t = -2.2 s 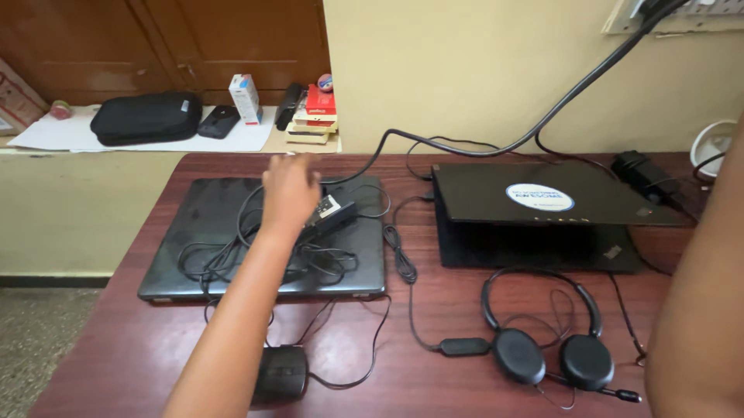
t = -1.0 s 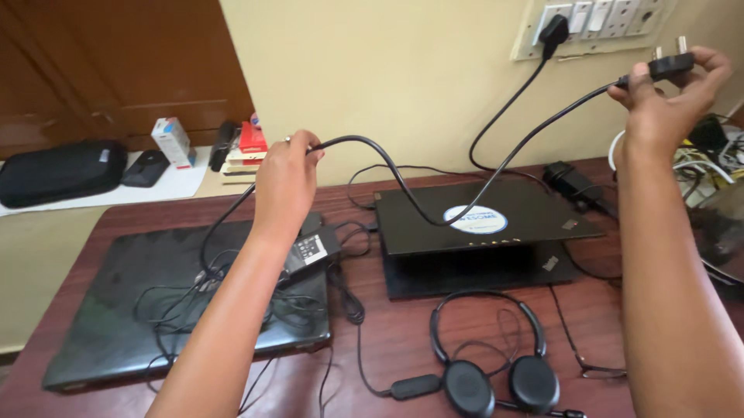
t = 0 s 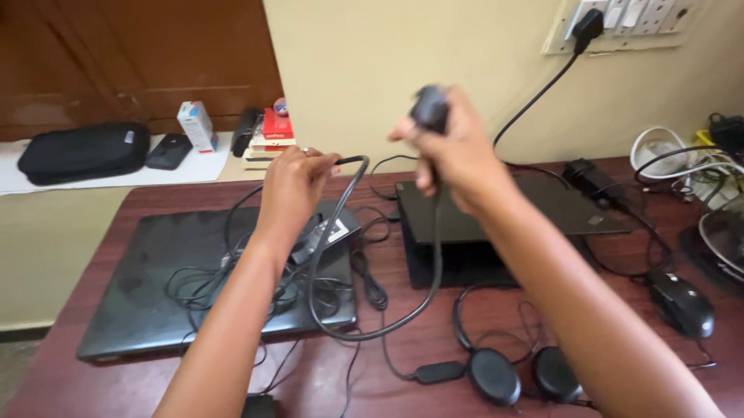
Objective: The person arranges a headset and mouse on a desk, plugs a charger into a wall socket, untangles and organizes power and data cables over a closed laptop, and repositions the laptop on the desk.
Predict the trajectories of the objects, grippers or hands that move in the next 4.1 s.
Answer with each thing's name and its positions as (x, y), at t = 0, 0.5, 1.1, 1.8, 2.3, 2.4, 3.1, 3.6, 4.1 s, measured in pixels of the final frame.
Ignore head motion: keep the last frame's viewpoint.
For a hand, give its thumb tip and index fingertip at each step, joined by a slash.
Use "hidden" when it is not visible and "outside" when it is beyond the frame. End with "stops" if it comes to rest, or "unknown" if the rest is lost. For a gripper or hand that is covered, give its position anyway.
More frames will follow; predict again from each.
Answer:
black laptop charger with cables: (329, 235) (307, 244) (308, 243) (293, 235) (288, 239) (287, 243) (269, 245) (269, 243) (281, 244)
left hand: (328, 172)/(337, 160) (278, 205)/(272, 167) (242, 241)/(238, 234) (200, 190)/(202, 186) (197, 211)/(198, 209) (201, 218)/(200, 216) (252, 276)/(242, 271) (119, 265)/(122, 271) (135, 301)/(130, 310)
right hand: (406, 120)/(423, 104) (316, 187)/(333, 166) (326, 168)/(359, 151) (311, 240)/(318, 219) (295, 247)/(302, 238) (295, 248)/(301, 238) (294, 243)/(298, 232) (295, 242)/(299, 230) (300, 241)/(304, 232)

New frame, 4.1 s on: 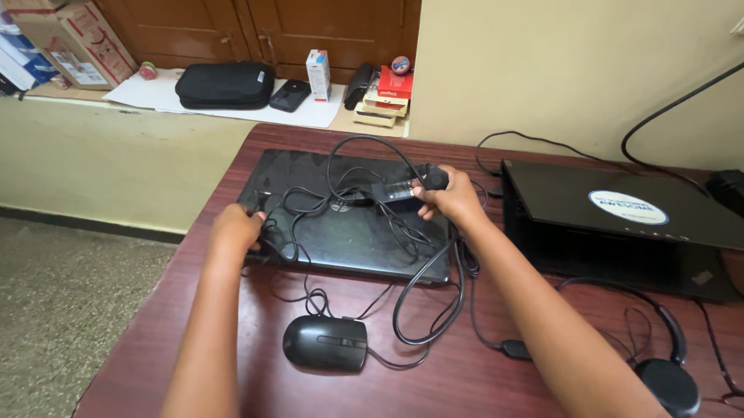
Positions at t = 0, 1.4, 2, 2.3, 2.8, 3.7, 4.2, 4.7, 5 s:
black laptop charger with cables: (395, 192) (443, 194) (438, 170) (451, 127) (443, 136) (499, 130) (517, 126) (534, 123) (536, 122)
left hand: (262, 214)/(255, 221) (436, 199)/(434, 170) (439, 192)/(449, 152) (457, 142)/(477, 121) (457, 163)/(471, 131) (651, 85)/(645, 74) (717, 131)/(721, 132) (740, 130)/(739, 122) (715, 145)/(709, 129)
right hand: (417, 192)/(420, 185) outside outside outside outside outside outside outside outside

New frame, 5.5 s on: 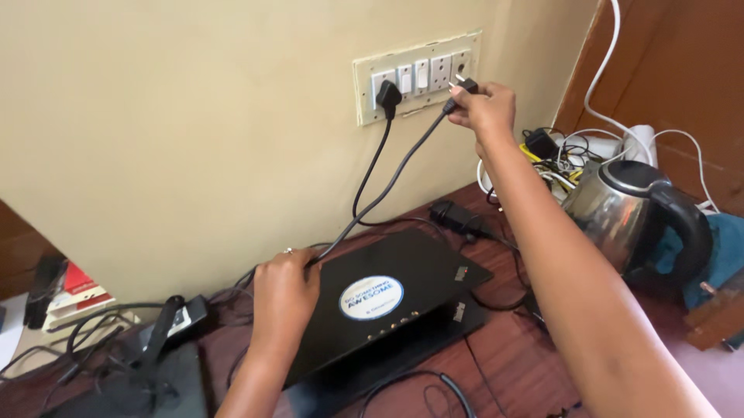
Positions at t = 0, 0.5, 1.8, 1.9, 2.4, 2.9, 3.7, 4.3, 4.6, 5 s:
black laptop charger with cables: (172, 325) (170, 321) (172, 318) (177, 323) (174, 321) (174, 318) (172, 320) (166, 323) (162, 329) (153, 340)
left hand: (316, 263)/(314, 256) (308, 258)/(310, 251) (325, 254)/(329, 242) (326, 254)/(329, 242) (325, 257)/(328, 244) (317, 255)/(329, 244) (296, 268)/(316, 253) (292, 275)/(312, 248) (284, 275)/(306, 250) (250, 297)/(270, 269)
right hand: (455, 89)/(460, 92) (439, 92)/(453, 70) (436, 84)/(448, 64) (437, 83)/(449, 62) (439, 83)/(447, 74) (442, 82)/(447, 78) (437, 90)/(451, 81) (437, 136)/(433, 126) (427, 138)/(421, 129) (366, 180)/(361, 170)

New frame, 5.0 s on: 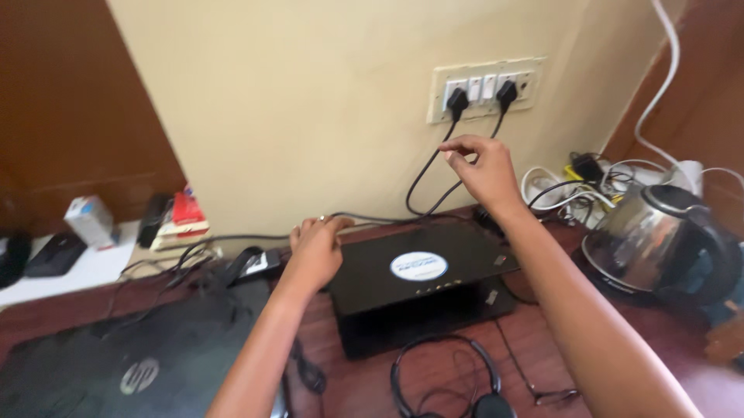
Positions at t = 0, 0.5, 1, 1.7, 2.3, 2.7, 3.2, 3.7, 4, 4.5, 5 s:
black laptop charger with cables: (252, 265) (215, 300) (215, 300) (215, 300) (215, 300) (215, 300) (231, 280) (220, 282) (178, 302) (170, 303) (161, 308)
closed black HP laptop: (139, 372) (139, 372) (139, 372) (140, 403) (150, 408) (142, 403) stops
left hand: (333, 242)/(351, 223) (275, 289)/(278, 264) (98, 357)/(82, 344) outside outside (77, 389)/(22, 390) (175, 306)/(165, 292) (161, 272)/(155, 272) outside outside outside
right hand: (449, 155)/(445, 147) (297, 278)/(294, 255) (249, 358)/(249, 325) (255, 380)/(284, 328) (257, 371)/(292, 324) (252, 346)/(264, 315) (245, 311)/(246, 291) (260, 290)/(264, 271) (252, 287)/(256, 268) (248, 290)/(251, 270) (136, 328)/(134, 315)

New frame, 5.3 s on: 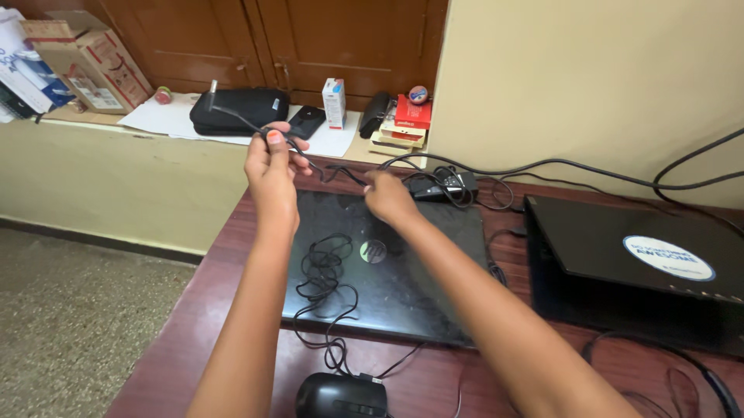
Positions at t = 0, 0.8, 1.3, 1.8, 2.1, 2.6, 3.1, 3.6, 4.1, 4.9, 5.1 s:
black laptop charger with cables: (444, 186) (445, 185) (487, 167) (531, 214) (527, 221) (540, 239) (506, 225) (451, 175) (444, 174) (475, 186) (479, 196)
left hand: (274, 132)/(288, 128) (259, 121)/(274, 111) (294, 129)/(301, 116) (451, 161)/(439, 132) (506, 166)/(477, 131) (337, 107)/(351, 114) (243, 101)/(255, 101) (240, 71)/(253, 73) (295, 92)/(305, 95) (372, 131)/(365, 121) (386, 150)/(383, 141)
right hand: (368, 188)/(370, 173) (369, 179)/(369, 172) (425, 91)/(421, 97) outside/(501, 2) (484, 19)/(468, 38) (488, 178)/(501, 178) (486, 199)/(500, 195) (446, 165)/(442, 173) (448, 171)/(439, 176) (456, 195)/(443, 201) (508, 209)/(493, 213)

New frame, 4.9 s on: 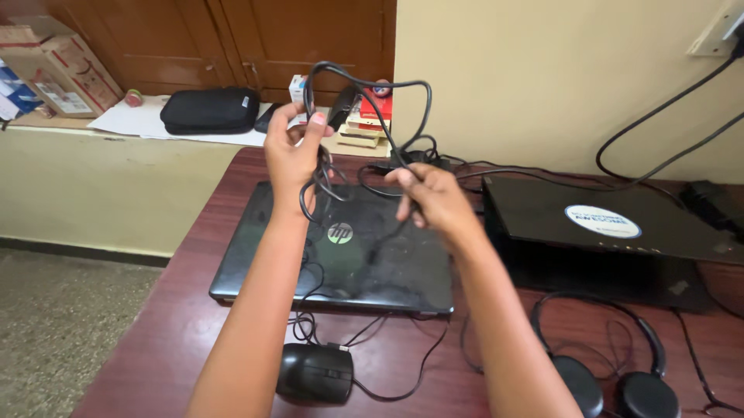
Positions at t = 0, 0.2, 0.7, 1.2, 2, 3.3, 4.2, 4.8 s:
black laptop charger with cables: (416, 164) (419, 172) (424, 172) (420, 168) (408, 171) (401, 173) (407, 170) (416, 174)
left hand: (320, 117)/(314, 110) (334, 135)/(333, 128) (365, 172)/(366, 165) (384, 196)/(384, 183) (369, 207)/(377, 194) (354, 214)/(372, 212) (286, 168)/(294, 166) (325, 174)/(333, 171)
right hand: (402, 174)/(393, 181) (444, 182)/(435, 188) (425, 230)/(427, 235) (458, 192)/(450, 178) (424, 191)/(419, 186) (373, 172)/(369, 195) (418, 195)/(418, 186) (351, 255)/(375, 271)

